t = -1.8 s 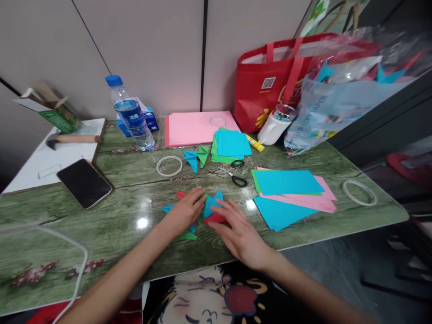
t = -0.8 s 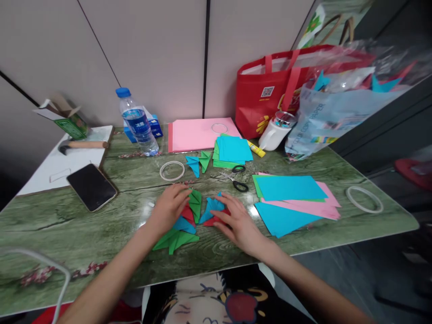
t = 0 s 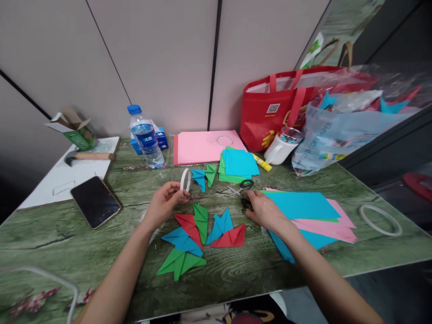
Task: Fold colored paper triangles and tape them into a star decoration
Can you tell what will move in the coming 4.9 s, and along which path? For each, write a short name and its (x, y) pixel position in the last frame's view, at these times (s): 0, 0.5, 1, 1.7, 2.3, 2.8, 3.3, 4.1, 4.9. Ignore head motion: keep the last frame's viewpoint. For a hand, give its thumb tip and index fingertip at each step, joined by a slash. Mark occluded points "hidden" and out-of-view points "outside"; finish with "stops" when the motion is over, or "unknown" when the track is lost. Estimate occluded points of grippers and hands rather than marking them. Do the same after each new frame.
white tape roll: (185, 182) (176, 180) (180, 180) (187, 180) (193, 184) (194, 186) (195, 185) (208, 203) (209, 201)
black-handled scissors: (243, 192) (248, 189) (252, 200) (234, 203) (216, 210) (214, 211) (213, 210) (226, 196) (225, 199)
left hand: (185, 191)/(185, 190) (183, 191)/(185, 183) (181, 192)/(185, 183) (183, 193)/(187, 192) (184, 195)/(191, 198) (187, 199)/(194, 199) (188, 201)/(195, 197) (195, 209)/(193, 221) (195, 212)/(201, 216)
right hand: (249, 208)/(245, 194) (245, 197)/(241, 196) (247, 207)/(253, 181) (227, 214)/(225, 196) (210, 218)/(209, 200) (211, 218)/(208, 201) (209, 217)/(207, 200) (218, 201)/(222, 189) (221, 200)/(222, 189)

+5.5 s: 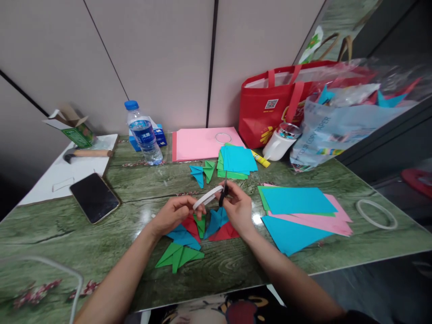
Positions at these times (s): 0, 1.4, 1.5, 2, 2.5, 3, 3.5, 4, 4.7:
white tape roll: (208, 196) (211, 203) (211, 202) (197, 182) (203, 187) (208, 189) (174, 175) (170, 185) (170, 185)
black-handled scissors: (223, 191) (226, 191) (225, 191) (224, 194) (209, 219) (208, 215) (229, 205) (251, 189) (248, 189)
small white strip of tape: hidden hidden hidden hidden hidden hidden (183, 188) (180, 189) (205, 211)
left hand: (190, 211)/(200, 213) (200, 214)/(211, 213) (205, 213)/(211, 212) (193, 196)/(188, 193) (188, 195)/(190, 188) (194, 199)/(189, 179) (182, 192)/(176, 178) (179, 188)/(178, 188) (203, 211)/(198, 215)
right hand: (218, 194)/(219, 184) (230, 197)/(216, 188) (232, 196)/(217, 187) (217, 198)/(223, 180) (216, 223)/(196, 226) (208, 217)/(200, 220) (217, 213)/(218, 195) (256, 195)/(248, 187) (205, 208)/(209, 217)

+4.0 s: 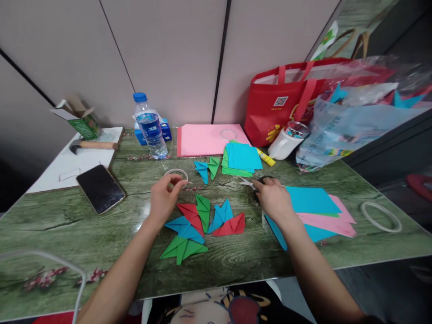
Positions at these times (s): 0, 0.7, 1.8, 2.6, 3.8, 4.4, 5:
small white strip of tape: (186, 182) (211, 205) (208, 194) (205, 195) (203, 196) (200, 208) hidden
left hand: (185, 181)/(183, 181) (209, 204)/(203, 209) (197, 208)/(201, 213) (198, 203)/(202, 208) (199, 204)/(197, 209) (194, 205)/(199, 209) (196, 207)/(198, 210)
right hand: (260, 192)/(252, 184) (212, 201)/(214, 211) (215, 206)/(208, 196) (209, 210)/(205, 199) (205, 207)/(203, 202) (203, 204)/(205, 211) (203, 205)/(205, 209)

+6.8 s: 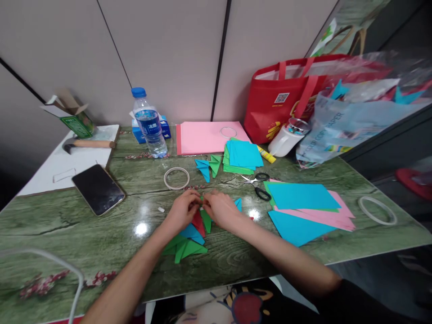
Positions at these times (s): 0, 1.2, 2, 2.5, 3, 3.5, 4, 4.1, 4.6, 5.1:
blue and red folded paper star section: (238, 207) (238, 207) (238, 207) (238, 207) (238, 207) (238, 207) (238, 207) (238, 207) (233, 217) (233, 221)
small white strip of tape: hidden hidden hidden hidden hidden hidden (216, 190) (218, 199) (232, 265) (232, 265)
left hand: (196, 206)/(202, 206) (200, 205)/(200, 192) (201, 205)/(200, 190) (201, 205)/(199, 190) (202, 205)/(198, 189) (202, 205)/(199, 189) (204, 204)/(200, 197) (205, 203)/(201, 201) (200, 205)/(203, 199) (209, 201)/(204, 196)
right hand: (207, 204)/(206, 204) (205, 207)/(203, 207) (203, 208)/(202, 209) (202, 208)/(201, 210) (205, 206)/(202, 211) (205, 205)/(204, 208) (220, 194)/(218, 198) (231, 219)/(231, 221) (237, 216)/(240, 206) (236, 224)/(234, 211)

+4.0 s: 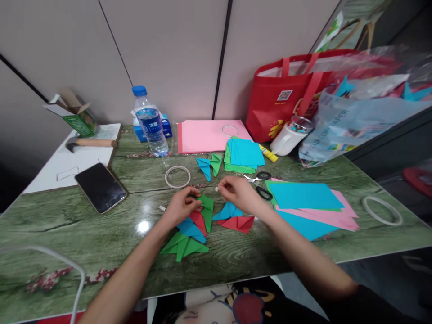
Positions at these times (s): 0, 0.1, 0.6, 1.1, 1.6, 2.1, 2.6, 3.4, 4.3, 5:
blue and red folded paper star section: (233, 217) (233, 217) (232, 216) (232, 220) (228, 209) (225, 213) (222, 214) (222, 215) (221, 216) (220, 218)
small white strip of tape: (217, 189) (219, 199) (232, 264) stops
left hand: (204, 203)/(200, 196) (205, 202)/(201, 200) (200, 204)/(204, 198) (210, 200)/(205, 195) (202, 200)/(206, 195) (200, 203)/(203, 201) (207, 198)/(210, 200) (208, 198)/(212, 200) (210, 198)/(212, 200) (212, 201)/(215, 197)
right hand: (221, 193)/(219, 197) (231, 218)/(231, 220) (237, 215)/(240, 206) (237, 223)/(234, 210) (230, 208)/(230, 206) (227, 209)/(225, 206) (224, 210)/(221, 206) (225, 211)/(221, 208) (223, 213)/(221, 209) (224, 215)/(220, 211)

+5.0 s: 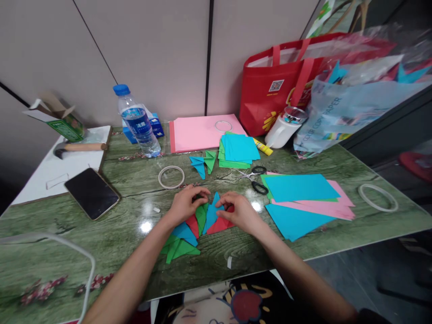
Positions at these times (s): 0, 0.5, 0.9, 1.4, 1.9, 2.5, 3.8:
blue and red folded paper star section: (215, 217) (214, 221) (214, 222) (215, 223) stops
left hand: (207, 200)/(209, 195) (207, 202)/(212, 195) (206, 202)/(212, 196) (210, 206)/(212, 201) (209, 205)/(209, 208) (210, 207)/(208, 208) (207, 199)/(205, 197)
right hand: (219, 214)/(216, 209) (218, 217)/(214, 213) (218, 218)/(214, 215) (221, 222)/(215, 216) (222, 224)/(216, 217) (220, 222)/(216, 215) (213, 231)/(211, 215)

